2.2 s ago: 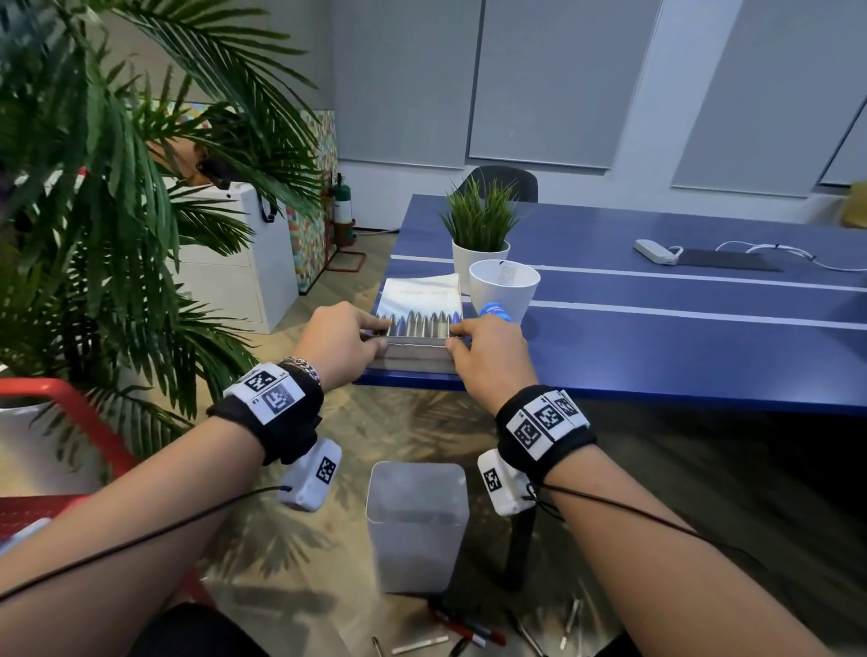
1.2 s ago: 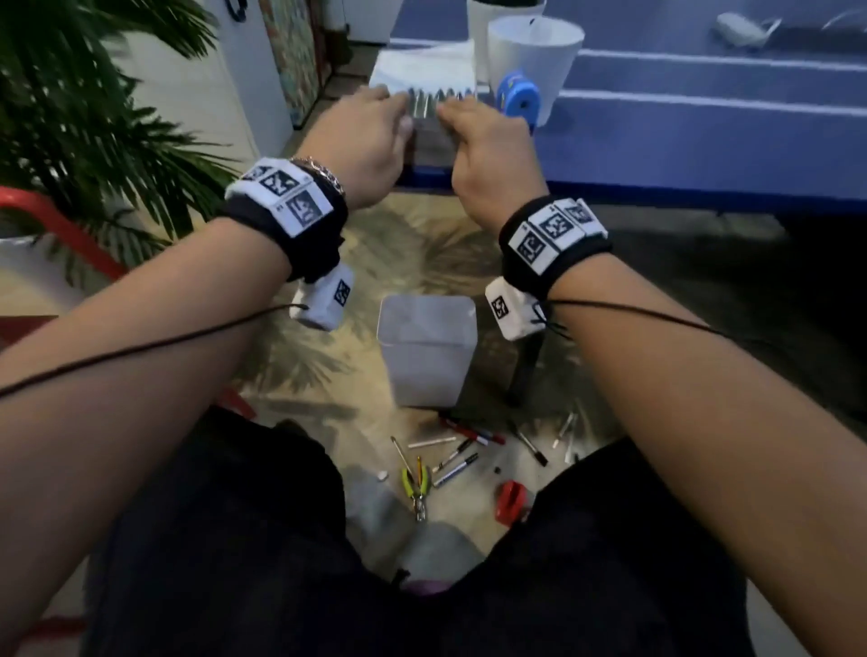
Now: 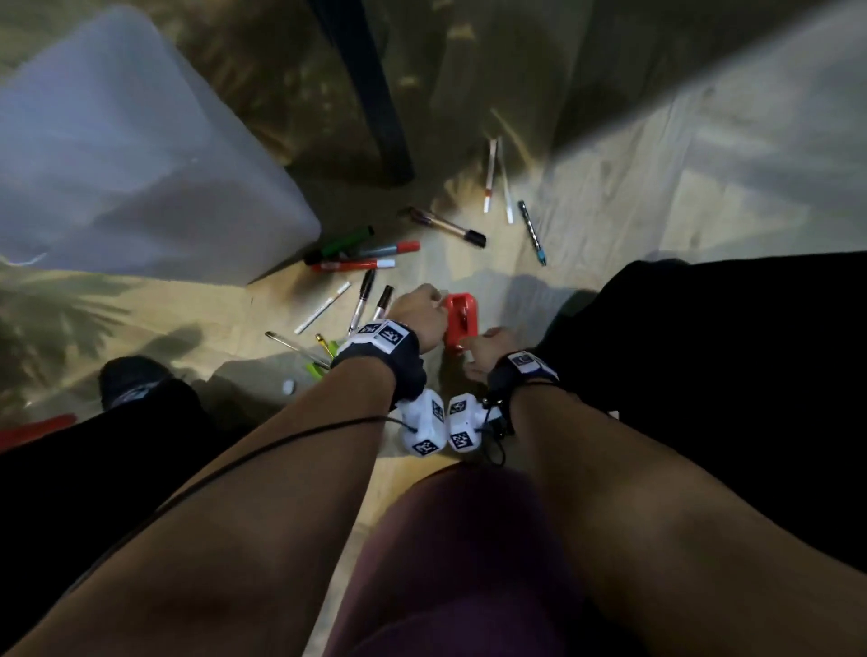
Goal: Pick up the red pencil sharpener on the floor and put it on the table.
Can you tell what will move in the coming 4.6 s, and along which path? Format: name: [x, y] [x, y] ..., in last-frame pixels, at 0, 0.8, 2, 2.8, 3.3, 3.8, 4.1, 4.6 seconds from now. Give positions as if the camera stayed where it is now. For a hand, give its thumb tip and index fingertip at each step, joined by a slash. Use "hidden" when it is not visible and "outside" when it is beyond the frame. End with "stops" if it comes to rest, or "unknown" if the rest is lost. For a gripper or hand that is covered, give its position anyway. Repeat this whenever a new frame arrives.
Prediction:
red pencil sharpener: [461, 320] [436, 312] hidden hidden hidden hidden hidden hidden
left hand: [440, 308]/[438, 298] [441, 315]/[427, 280] unknown
right hand: [451, 344]/[468, 350] [458, 331]/[449, 311] unknown

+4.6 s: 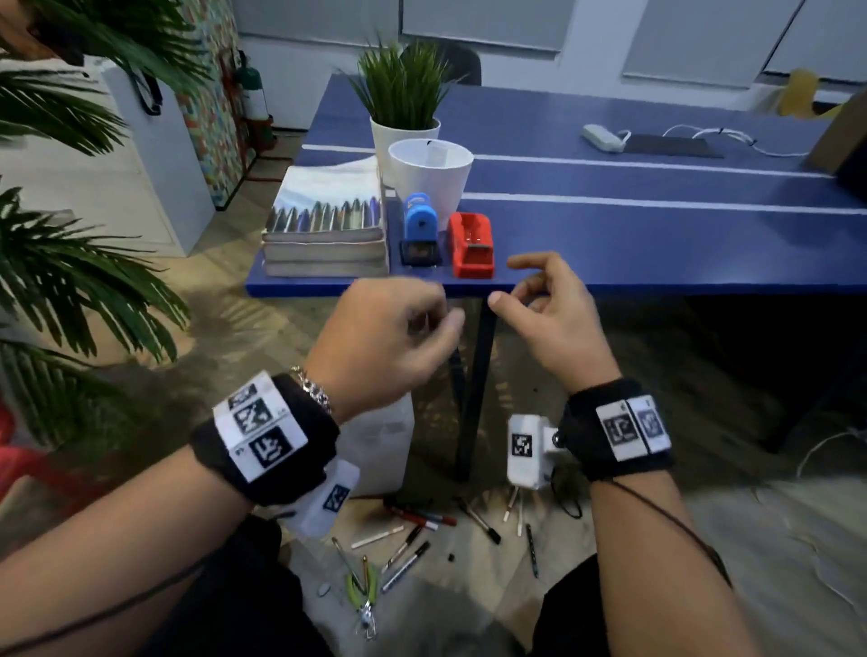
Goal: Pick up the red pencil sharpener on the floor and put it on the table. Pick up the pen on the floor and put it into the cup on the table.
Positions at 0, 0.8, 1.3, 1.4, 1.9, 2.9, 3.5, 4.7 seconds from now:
white marker with black cap: [405, 566] [405, 566] [405, 566] [414, 559] [413, 565] [415, 442] [390, 118] [415, 139]
brown and yellow marker with black cap: [478, 520] [478, 520] [478, 520] [475, 513] [476, 535] [454, 419] [510, 136] [458, 96]
left hand: [461, 315]/[434, 335] [391, 512]/[376, 518] [426, 588]/[411, 577] [429, 594]/[409, 581] [423, 618]/[419, 607] [430, 429]/[419, 418] [388, 49]/outside [414, 116]/[389, 119]
right hand: [494, 294]/[510, 266] [488, 528]/[486, 533] [476, 546]/[482, 541] [472, 548]/[480, 537] [479, 561]/[489, 556] [447, 441]/[453, 438] [497, 137]/[494, 110] [455, 73]/[464, 64]

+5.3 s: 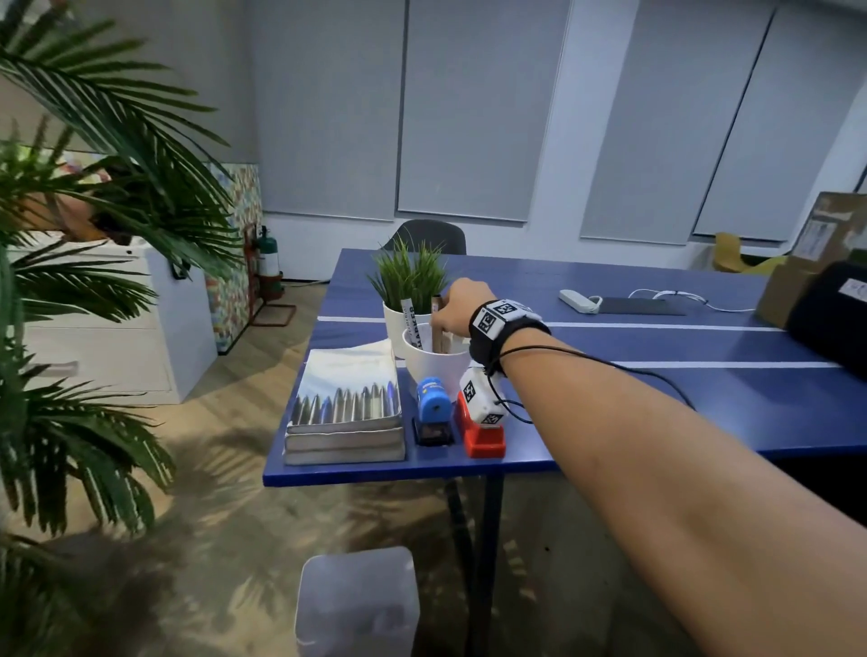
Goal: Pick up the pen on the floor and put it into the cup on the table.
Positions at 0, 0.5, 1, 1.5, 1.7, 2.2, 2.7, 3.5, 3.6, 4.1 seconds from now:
brown and yellow marker with black cap: [441, 315] [424, 333] stops
pair of thin white pens: outside outside outside outside outside outside outside outside outside [503, 648]

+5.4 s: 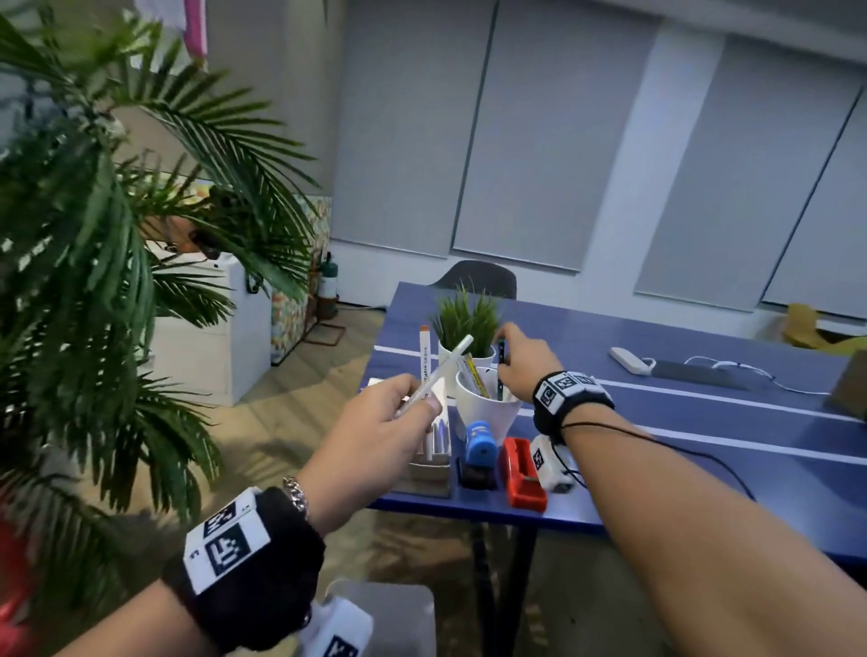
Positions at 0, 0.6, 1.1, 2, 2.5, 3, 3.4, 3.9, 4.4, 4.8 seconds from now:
pair of thin white pens: [431, 377] [446, 339] hidden hidden hidden [449, 355] hidden hidden hidden hidden
left hand: [437, 397]/[422, 422] [450, 358]/[447, 381] unknown
right hand: [505, 365]/[498, 343] [511, 357]/[513, 351] unknown

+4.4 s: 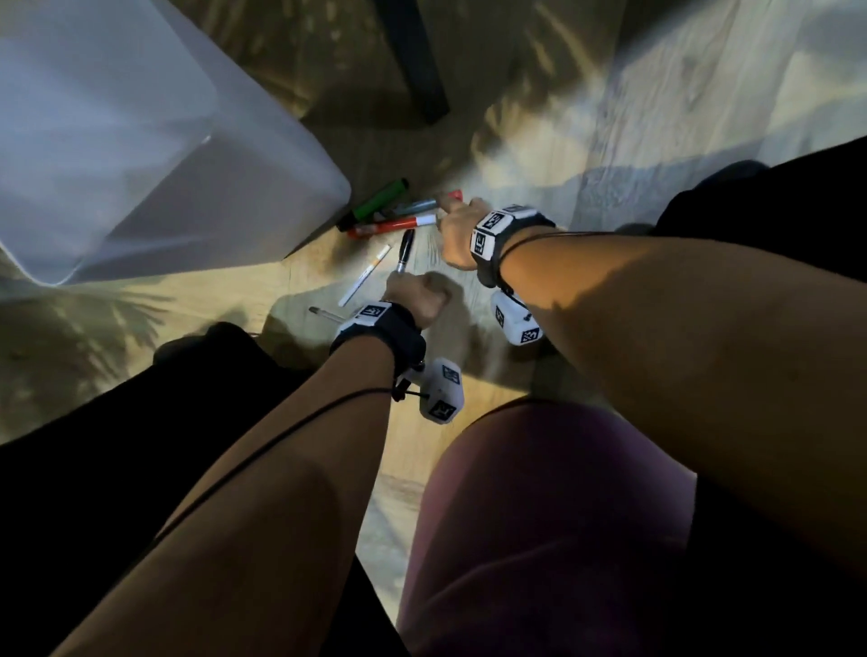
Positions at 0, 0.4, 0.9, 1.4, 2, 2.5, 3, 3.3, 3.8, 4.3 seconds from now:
slim pen with black cap: [404, 253] [435, 261] [425, 260] [443, 263] hidden hidden hidden hidden hidden hidden
grey marker with red cap: [420, 206] [447, 216] [467, 209] [475, 174] outside hidden hidden hidden hidden hidden
left hand: [444, 284]/[430, 296] [463, 306]/[442, 303] [422, 300]/[419, 275] [436, 251]/[442, 261] unknown
right hand: [453, 249]/[440, 222] [493, 245]/[482, 233] [499, 239]/[484, 238] [495, 219]/[484, 208] [189, 233]/[106, 139] unknown

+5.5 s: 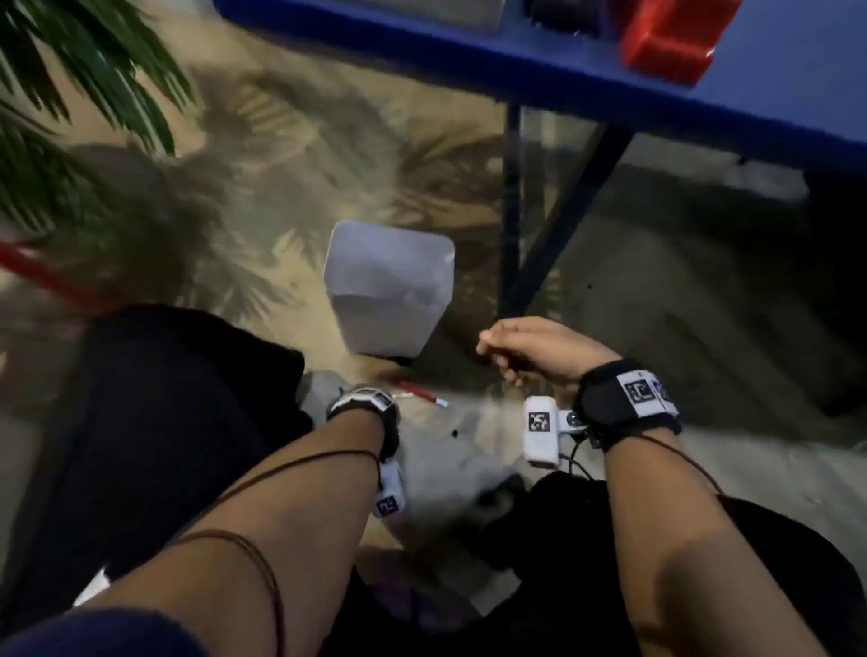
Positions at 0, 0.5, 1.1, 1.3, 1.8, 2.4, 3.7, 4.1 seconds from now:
red marker with white end: [423, 394] [423, 394] [413, 389] [407, 392] [403, 400] [410, 404] [824, 113] outside
clear ballpoint pen: [350, 412] [350, 412] [348, 402] [349, 401] [364, 399] [362, 389] hidden outside

